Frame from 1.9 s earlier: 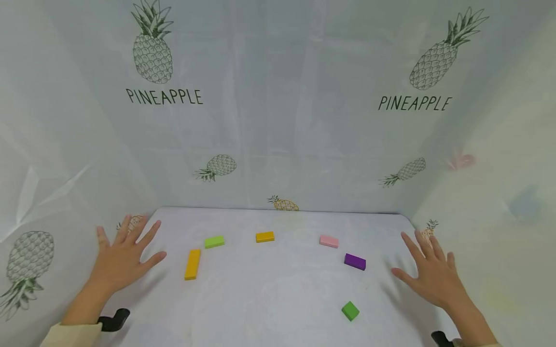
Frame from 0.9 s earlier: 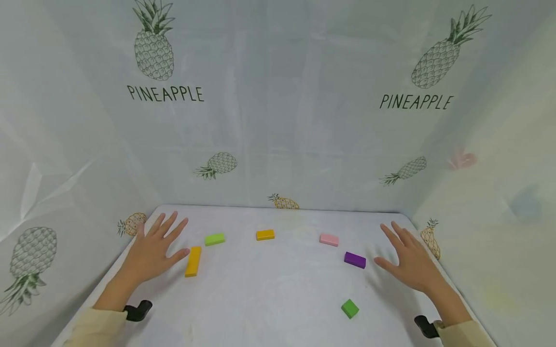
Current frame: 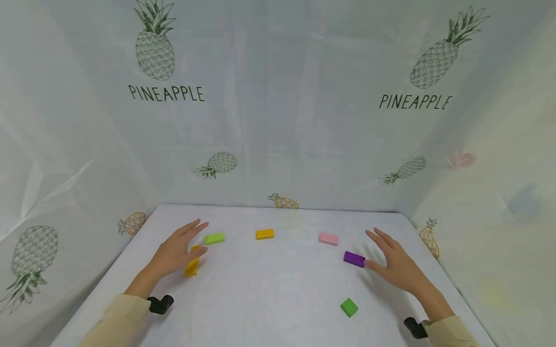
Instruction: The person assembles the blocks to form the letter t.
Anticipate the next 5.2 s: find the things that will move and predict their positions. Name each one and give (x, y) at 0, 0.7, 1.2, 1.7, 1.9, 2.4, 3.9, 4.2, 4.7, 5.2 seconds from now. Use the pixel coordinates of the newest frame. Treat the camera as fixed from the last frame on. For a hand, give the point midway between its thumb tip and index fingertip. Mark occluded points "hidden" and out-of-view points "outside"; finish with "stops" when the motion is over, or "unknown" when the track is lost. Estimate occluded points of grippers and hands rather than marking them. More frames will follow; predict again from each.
left hand: (205, 239) (209, 240) (212, 241) (214, 241) (215, 242) (215, 243) (214, 241) stops
right hand: (370, 250) (365, 253) (360, 256) (358, 259) (357, 260) (358, 262) stops

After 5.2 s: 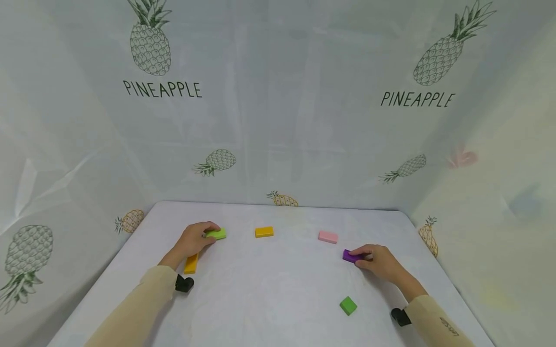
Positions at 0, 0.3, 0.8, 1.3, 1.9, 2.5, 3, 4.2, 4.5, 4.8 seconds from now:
light green block: (216, 234) (218, 233) (225, 234) (230, 236) (236, 238) (245, 240) (250, 241) (259, 248) (262, 251) (266, 253)
left hand: (216, 237) (219, 237) (226, 238) (231, 241) (236, 243) (244, 245) (250, 246) (260, 254) (263, 257) (267, 259)

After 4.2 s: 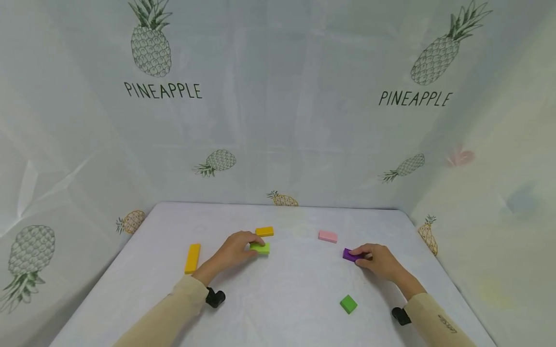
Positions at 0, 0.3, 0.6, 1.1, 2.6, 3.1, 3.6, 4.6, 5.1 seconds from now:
light green block: (260, 248) (263, 250) (266, 253) (267, 255) stops
purple block: (353, 255) (353, 256) (353, 256) (353, 255) (353, 255) (354, 256) (354, 256) (340, 251) (331, 248)
left hand: (260, 253) (264, 256) (267, 259) (269, 260) stops
right hand: (357, 262) (357, 263) (358, 263) (357, 262) (357, 262) (358, 263) (359, 262) (345, 256) (335, 253)

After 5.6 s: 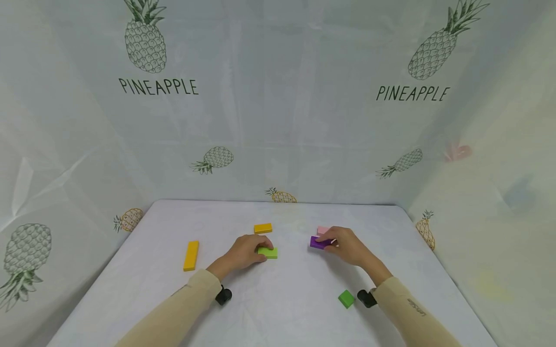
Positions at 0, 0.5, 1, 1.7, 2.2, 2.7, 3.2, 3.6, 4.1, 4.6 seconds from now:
purple block: (321, 243) (312, 244) (305, 246) (299, 248) (296, 249) (293, 251) (291, 251) stops
right hand: (324, 249) (316, 249) (307, 251) (302, 253) (298, 254) (296, 255) (293, 256) (290, 257) stops

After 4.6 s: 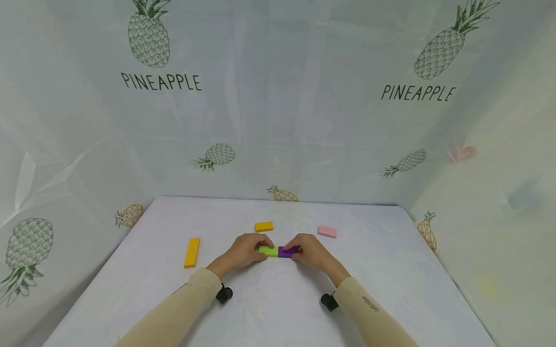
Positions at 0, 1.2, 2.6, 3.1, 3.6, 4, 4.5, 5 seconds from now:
left hand: (271, 255) (271, 256) (268, 241) (266, 229) stops

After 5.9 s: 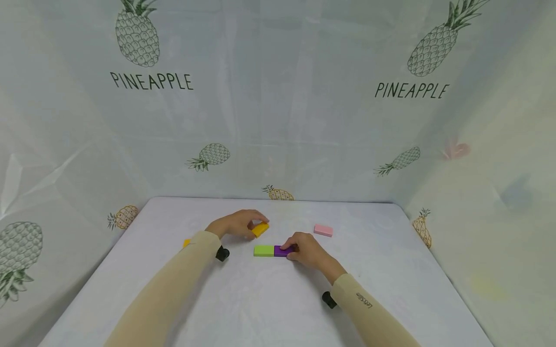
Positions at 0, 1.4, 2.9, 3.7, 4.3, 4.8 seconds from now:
short yellow block: (260, 229) (263, 233) (273, 236) stops
left hand: (262, 233) (265, 237) (276, 239) stops

